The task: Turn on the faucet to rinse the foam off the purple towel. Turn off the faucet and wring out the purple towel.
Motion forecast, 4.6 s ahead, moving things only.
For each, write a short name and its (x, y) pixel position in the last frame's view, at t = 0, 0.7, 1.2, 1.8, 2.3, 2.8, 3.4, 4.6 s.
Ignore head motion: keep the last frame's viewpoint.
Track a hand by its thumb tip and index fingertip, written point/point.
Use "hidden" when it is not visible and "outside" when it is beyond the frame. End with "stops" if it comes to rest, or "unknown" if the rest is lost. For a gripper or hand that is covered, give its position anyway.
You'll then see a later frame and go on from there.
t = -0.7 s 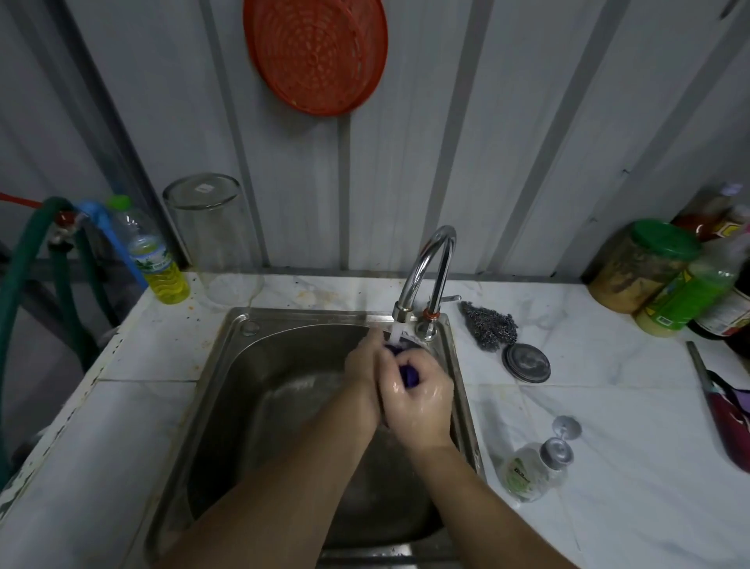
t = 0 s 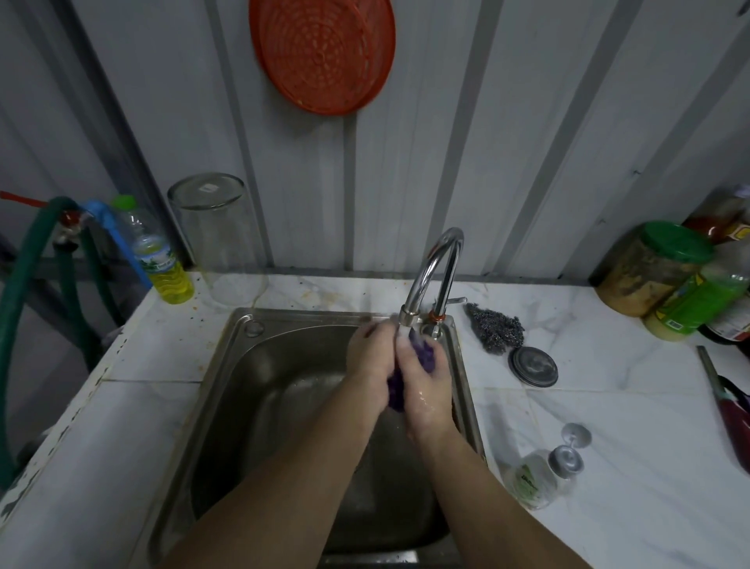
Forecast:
purple towel: (405, 371) (407, 391) (417, 377) (404, 373) (408, 370) (406, 374) (416, 394) (403, 403)
left hand: (396, 319)/(404, 326) (387, 333)/(399, 354) (417, 382)/(409, 364) (399, 356)/(405, 338) (398, 357)/(404, 333) (395, 364)/(396, 338) (453, 408)/(421, 366) (429, 412)/(422, 416)
right hand: (394, 340)/(401, 331) (403, 342)/(395, 354) (424, 315)/(422, 326) (475, 301)/(471, 310) (457, 287)/(455, 290) (460, 277)/(451, 285) (403, 350)/(404, 334) (419, 359)/(404, 333)

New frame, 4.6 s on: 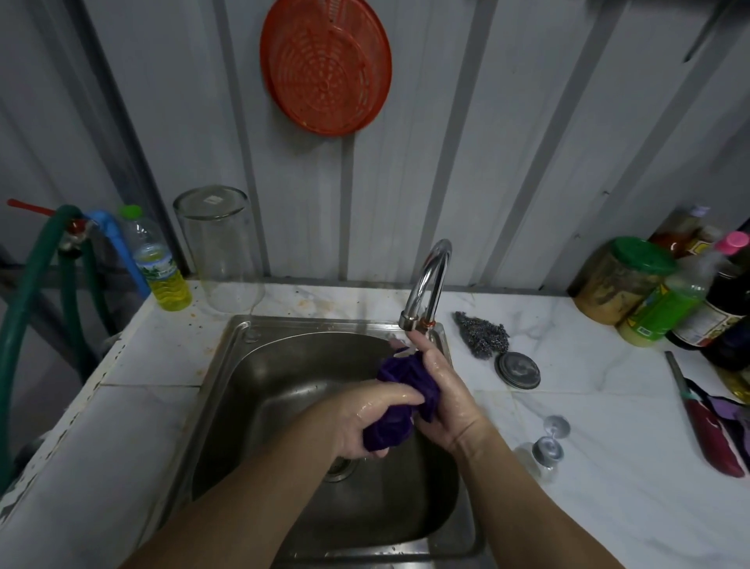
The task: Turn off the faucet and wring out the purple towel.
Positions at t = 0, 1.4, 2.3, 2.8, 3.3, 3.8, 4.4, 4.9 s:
purple towel: (400, 399) (415, 399) (401, 367) (390, 354) (399, 363) (393, 376) (388, 360) (373, 380)
left hand: (423, 407)/(417, 411) (441, 423)/(432, 411) (391, 326)/(388, 334) (371, 314)/(383, 326) (382, 306)/(388, 338) (380, 310)/(386, 347) (361, 354)/(378, 336) (363, 332)/(369, 313)
right hand: (415, 356)/(400, 335) (406, 369)/(413, 354) (407, 381)/(411, 339) (397, 370)/(403, 349) (382, 396)/(390, 399) (374, 405)/(384, 412) (382, 391)/(404, 364) (382, 363)/(381, 356)

